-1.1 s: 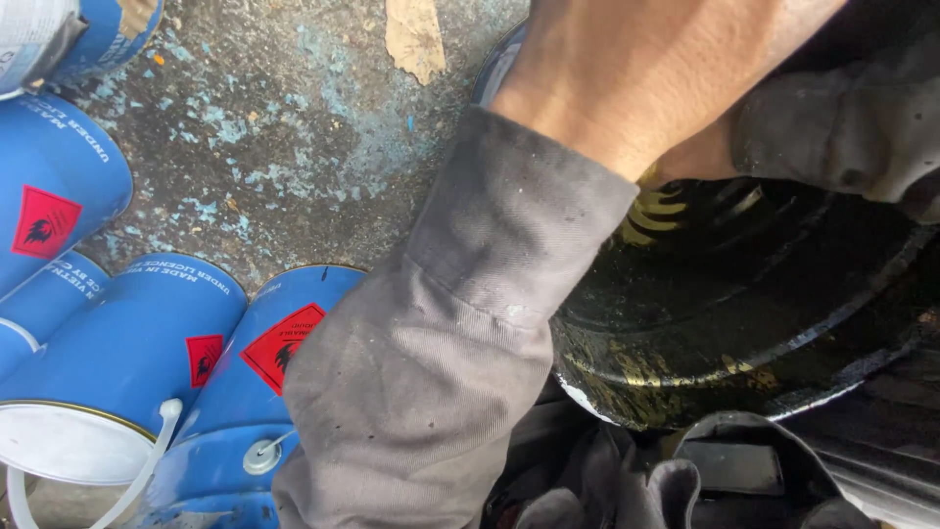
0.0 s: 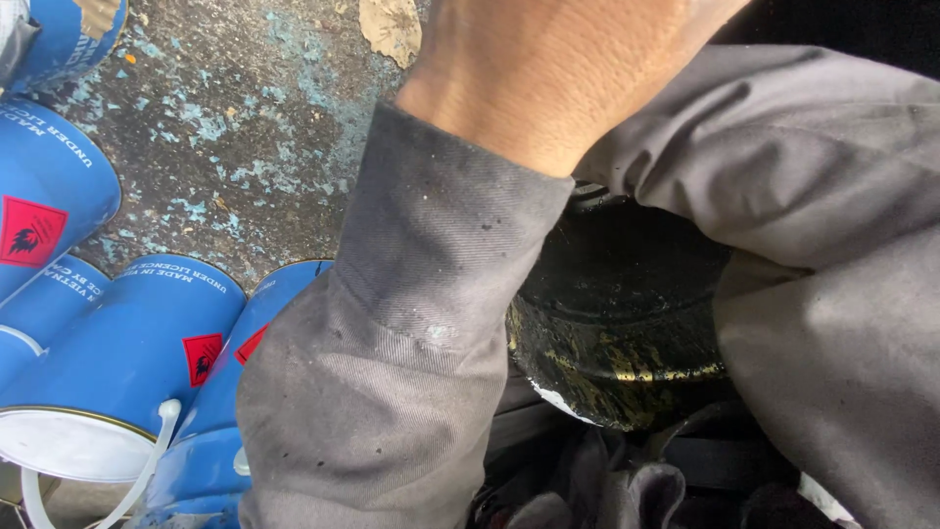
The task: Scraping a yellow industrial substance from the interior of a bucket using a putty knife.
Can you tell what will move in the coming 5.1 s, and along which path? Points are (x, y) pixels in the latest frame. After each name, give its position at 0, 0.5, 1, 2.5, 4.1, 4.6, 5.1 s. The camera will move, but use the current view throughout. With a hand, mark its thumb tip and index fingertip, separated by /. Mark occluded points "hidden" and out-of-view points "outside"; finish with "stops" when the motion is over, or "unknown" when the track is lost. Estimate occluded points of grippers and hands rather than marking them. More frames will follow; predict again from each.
putty knife: hidden (669, 212) (630, 74) hidden (575, 179) (660, 129) hidden
right hand: (704, 171)/(681, 159) (724, 154)/(706, 128) (605, 72)/(576, 44) (553, 177)/(514, 171) (623, 170)/(598, 183) (620, 176)/(607, 167) (499, 156)/(486, 140)

